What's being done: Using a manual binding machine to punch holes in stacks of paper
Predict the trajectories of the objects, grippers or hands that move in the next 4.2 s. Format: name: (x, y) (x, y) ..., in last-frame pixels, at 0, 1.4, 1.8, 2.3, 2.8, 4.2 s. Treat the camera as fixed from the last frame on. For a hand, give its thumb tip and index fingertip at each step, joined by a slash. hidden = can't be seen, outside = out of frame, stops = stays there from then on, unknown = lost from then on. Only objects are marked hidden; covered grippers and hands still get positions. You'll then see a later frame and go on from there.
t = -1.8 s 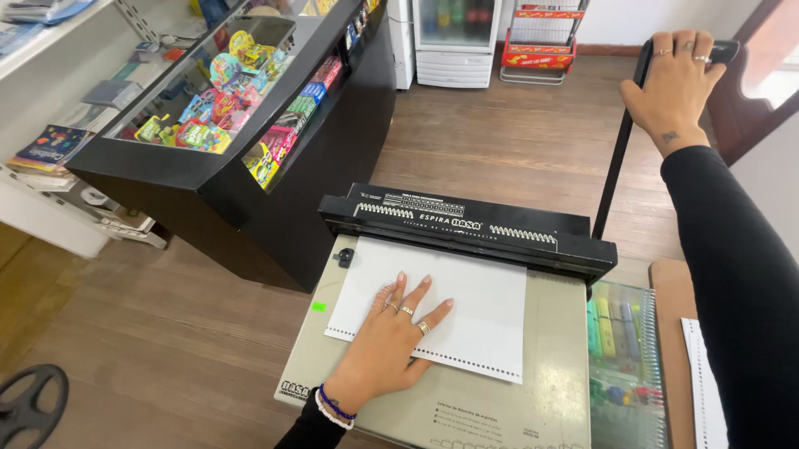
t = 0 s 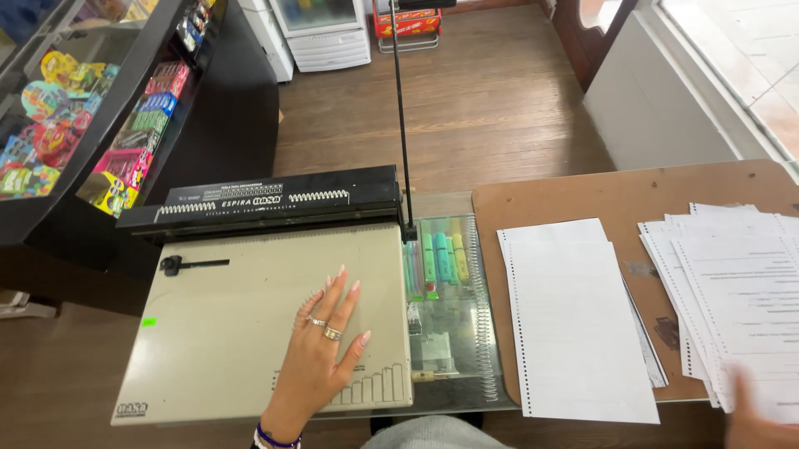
white punched paper sheets: (577, 327) (574, 307) (573, 309) (571, 311) (572, 315) (575, 320)
left hand: (365, 334)/(358, 287) (382, 366)/(383, 316) (383, 373)/(384, 326) (382, 369)/(385, 322) (394, 368)/(388, 348) (354, 371)/(368, 317)
right hand: (737, 364)/(779, 426) (600, 405)/(593, 387) (590, 403)/(583, 396) (589, 409)/(582, 399) (563, 408)/(551, 348) (554, 399)/(526, 382)

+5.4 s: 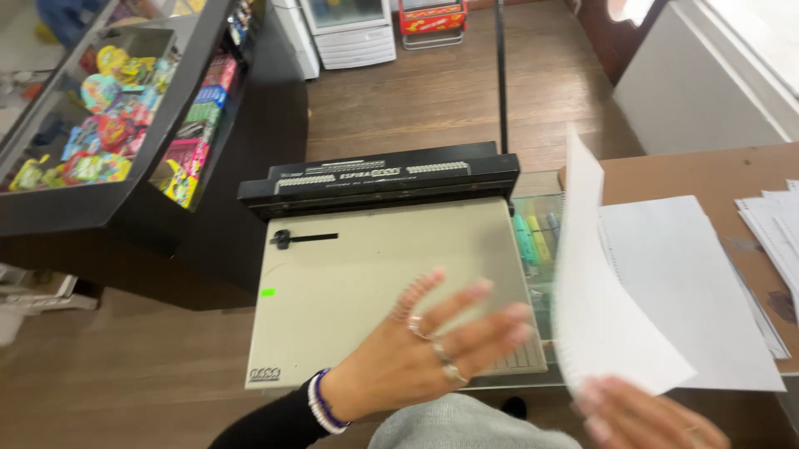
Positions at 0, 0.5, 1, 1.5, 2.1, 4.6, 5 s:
black binding machine lever: (502, 75) (502, 75) (502, 75) (502, 75) (502, 75) (616, 258) (572, 339)
white punched paper sheets: (599, 293) (421, 301) (371, 265) (367, 253) (371, 259) stops
left hand: (478, 341)/(531, 331) (376, 315)/(368, 336) (368, 307)/(385, 279) (363, 296)/(376, 267) (351, 287)/(372, 253) (407, 312)/(375, 248) (408, 312)/(374, 245)
right hand: outside/(580, 415) (463, 420)/(456, 410) (467, 300)/(444, 305) (450, 274)/(445, 273) (487, 304)/(477, 273) (670, 307)/(669, 299) (622, 358)/(633, 356)

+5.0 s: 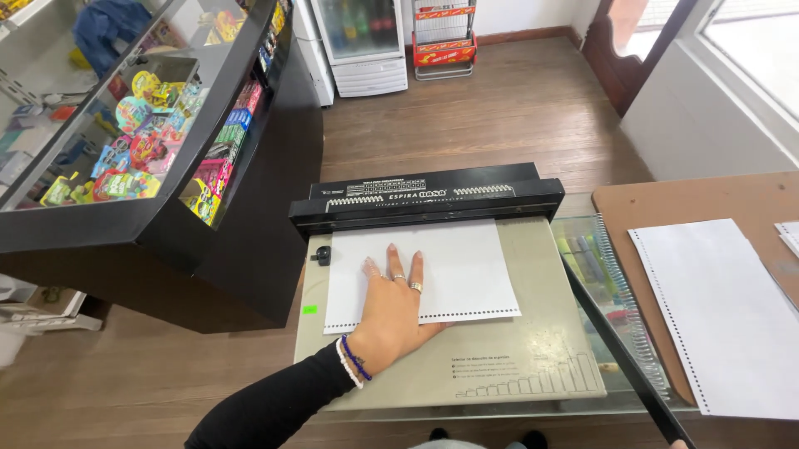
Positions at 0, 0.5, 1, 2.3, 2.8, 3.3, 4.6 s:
black binding machine lever: (621, 355) (670, 282) (601, 116) (547, 94) stops
white punched paper sheets: (418, 274) (420, 271) (420, 264) (430, 270) (569, 326) hidden outside
white punched paper sheets: (718, 314) (718, 314) (718, 314) (718, 314) (718, 314) (718, 314) outside
left hand: (455, 323)/(418, 255) (455, 321)/(419, 254) (459, 316)/(419, 253) (454, 325)/(422, 259) (523, 389)/(550, 348) (520, 364)/(518, 313) (524, 370)/(526, 344)
right hand: (677, 375)/(691, 372) (696, 260)/(695, 270) (616, 36)/outside (568, 156)/(585, 117) (594, 338)/(564, 319) unknown

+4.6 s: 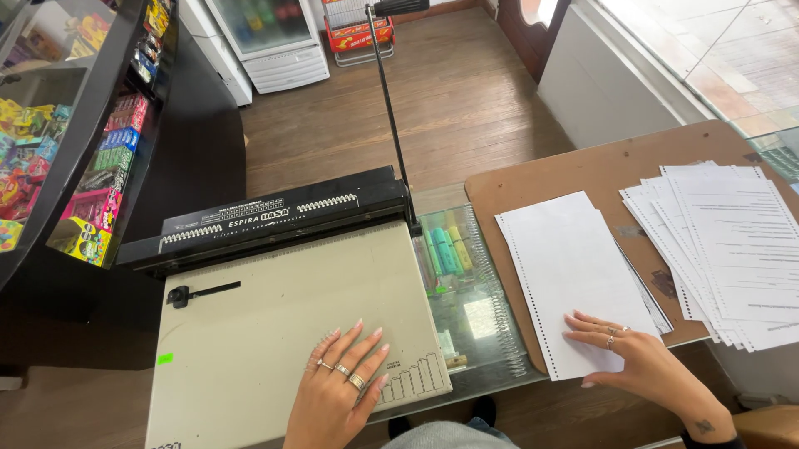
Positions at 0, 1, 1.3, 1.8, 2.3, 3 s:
white punched paper sheets: (574, 282) (452, 362) (346, 376) (249, 345) (269, 300) (260, 302)
left hand: (384, 374)/(387, 348) (425, 355)/(453, 349) (353, 368)/(378, 356) (281, 351)/(306, 317) (280, 328)/(295, 290) (293, 330)/(298, 290)
right hand: (584, 387)/(561, 336) (501, 422)/(491, 413) (432, 444)/(419, 433) (395, 364)/(378, 351) (414, 363)/(390, 328) (405, 112)/(389, 63)

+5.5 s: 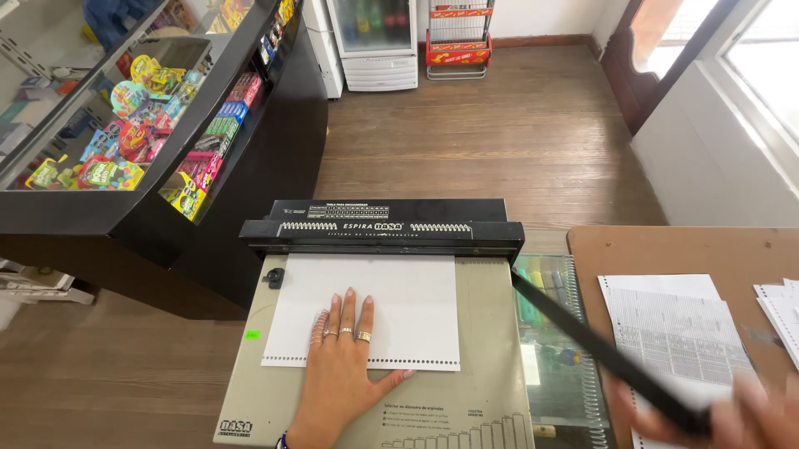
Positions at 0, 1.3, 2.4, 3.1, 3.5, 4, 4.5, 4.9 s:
white punched paper sheets: (365, 312) (411, 350) outside stops
punched sheets with gray printed table: (684, 362) (684, 362) (684, 362) (740, 402) (716, 406) (696, 409) outside (301, 407)
left hand: (412, 370)/(368, 298) (399, 378)/(417, 374) (404, 383)/(406, 346) (419, 386)/(425, 357) (419, 399)/(426, 367) (352, 387)/(360, 355) (381, 424)/(410, 429) (340, 377)/(369, 365)

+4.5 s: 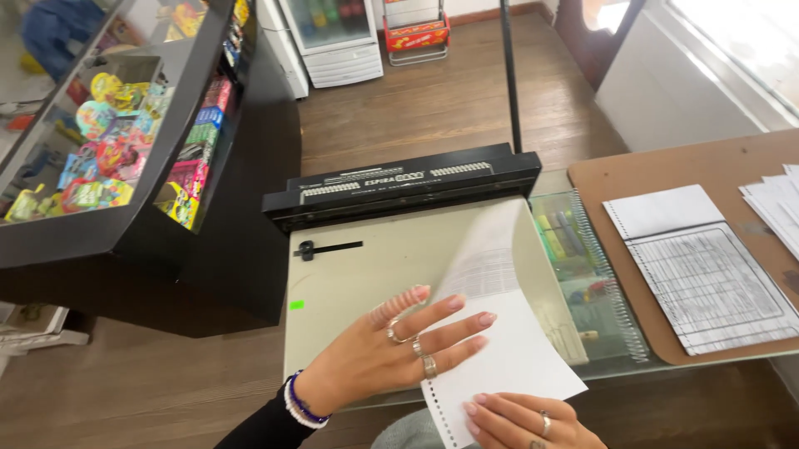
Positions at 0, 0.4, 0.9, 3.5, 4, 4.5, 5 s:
black binding machine lever: (511, 69) (511, 69) (511, 69) hidden hidden (666, 209) (544, 64)
punched sheets with gray printed table: (493, 324) (432, 298) (408, 265) (411, 267) (407, 271) stops
left hand: (450, 341)/(481, 335) (389, 327)/(415, 309) (388, 310)/(403, 281) (452, 318)/(407, 249) stops
right hand: (476, 421)/(472, 415) (505, 354)/(495, 352) (501, 257)/(495, 268) unknown

